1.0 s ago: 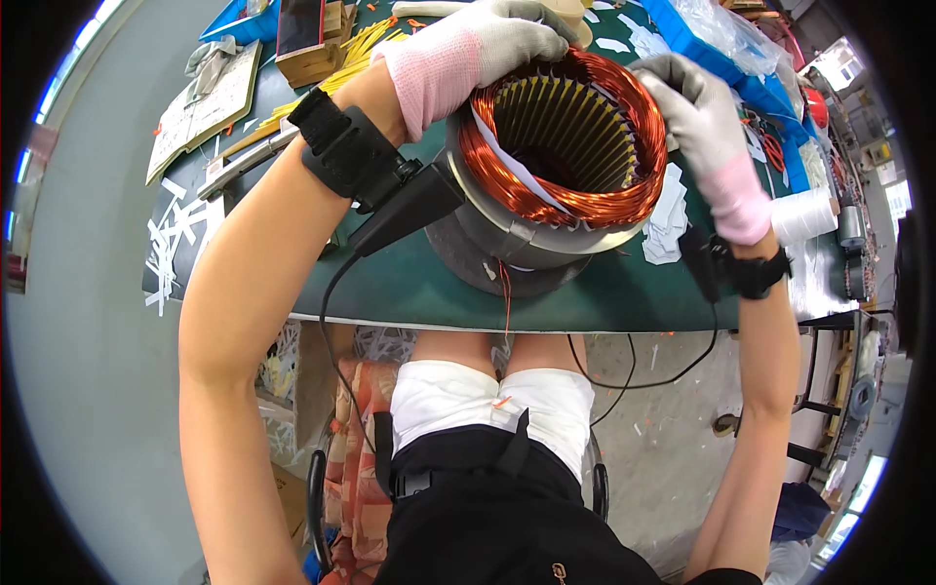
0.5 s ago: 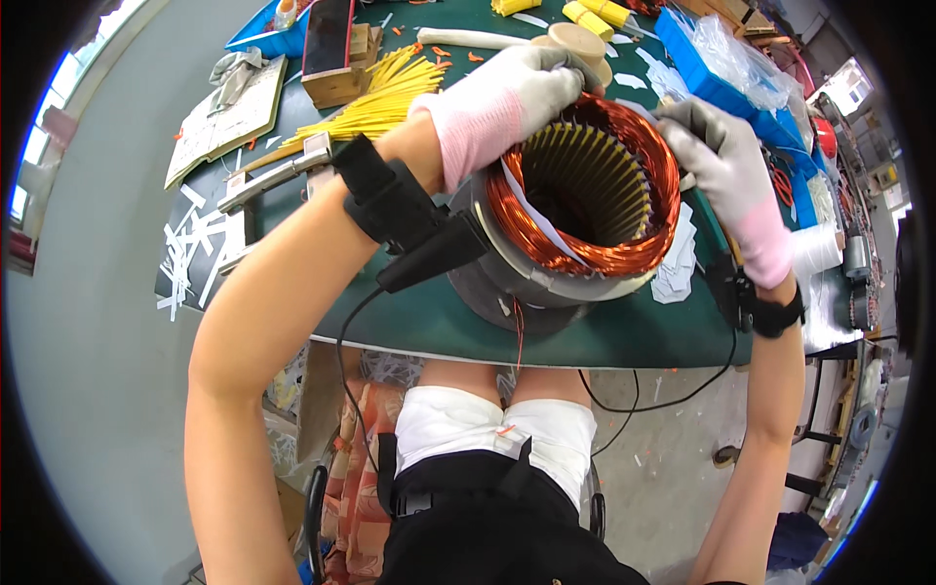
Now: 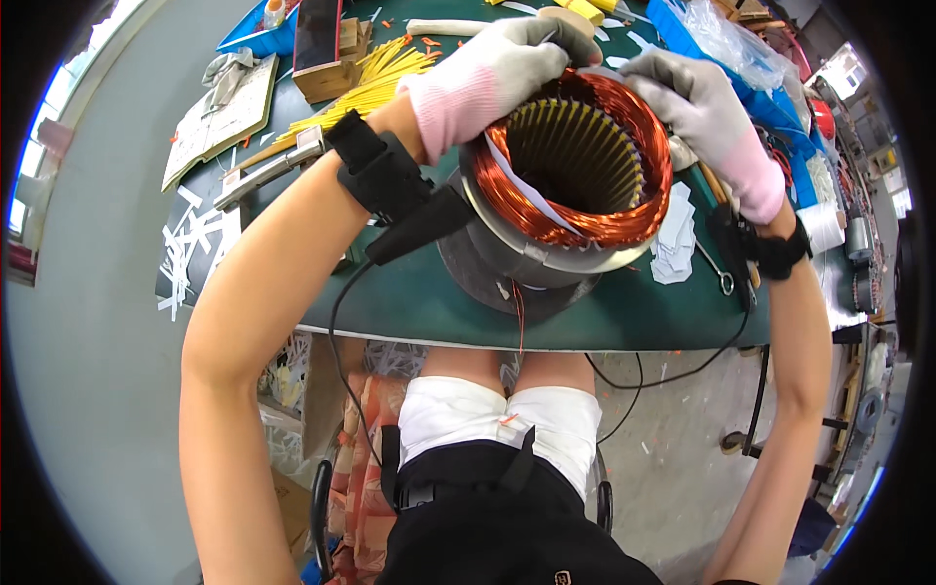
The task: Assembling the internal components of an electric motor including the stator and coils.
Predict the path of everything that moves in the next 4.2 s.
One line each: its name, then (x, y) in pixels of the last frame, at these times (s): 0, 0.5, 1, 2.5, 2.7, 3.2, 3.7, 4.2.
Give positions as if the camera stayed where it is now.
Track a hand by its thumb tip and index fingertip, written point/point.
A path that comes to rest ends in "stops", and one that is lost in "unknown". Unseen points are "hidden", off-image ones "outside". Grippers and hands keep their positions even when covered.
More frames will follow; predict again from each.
white insulation paper piece: (603, 73) (619, 77) hidden (621, 80) (611, 72) (607, 69) (592, 76) (575, 84)
left hand: (572, 53)/(593, 61) (590, 63)/(606, 68) (584, 58)/(594, 70) (589, 66)/(594, 66) (587, 60)/(593, 58) (583, 63)/(593, 69) (594, 70)/(598, 74) outside/(539, 13)
right hand: (637, 80)/(622, 80) (643, 92)/(631, 94) (623, 76)/(608, 69) (639, 104)/(627, 103) (631, 99)/(619, 94) (632, 112)/(629, 100) (628, 90)/(618, 76) (630, 87)/(613, 72)

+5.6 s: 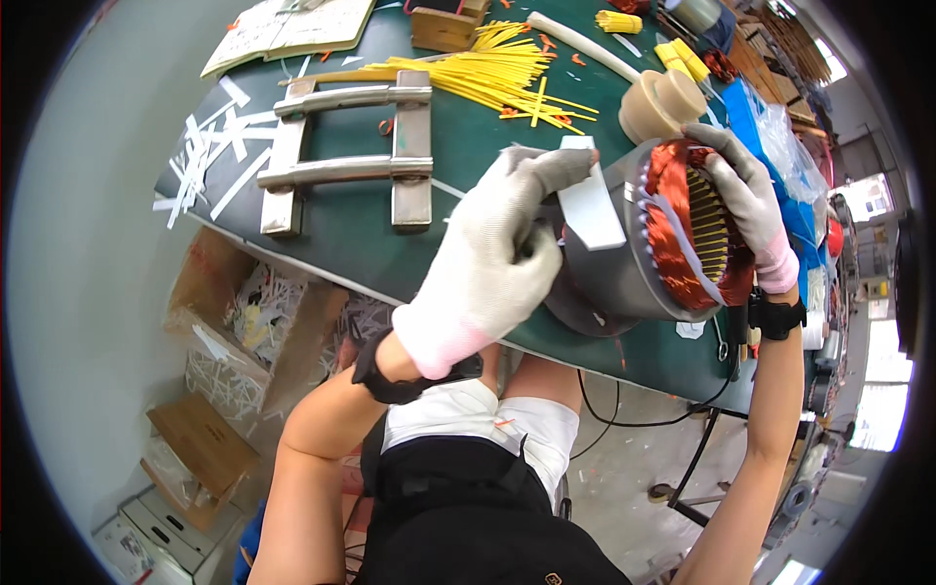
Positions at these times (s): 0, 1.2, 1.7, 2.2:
left hand: (526, 230)/(580, 161) (627, 117)/(613, 121) (650, 107)/(640, 108) (651, 106)/(644, 106)
right hand: (709, 155)/(684, 131) (700, 121)/(666, 125) (688, 121)/(666, 137) (669, 109)/(652, 123)

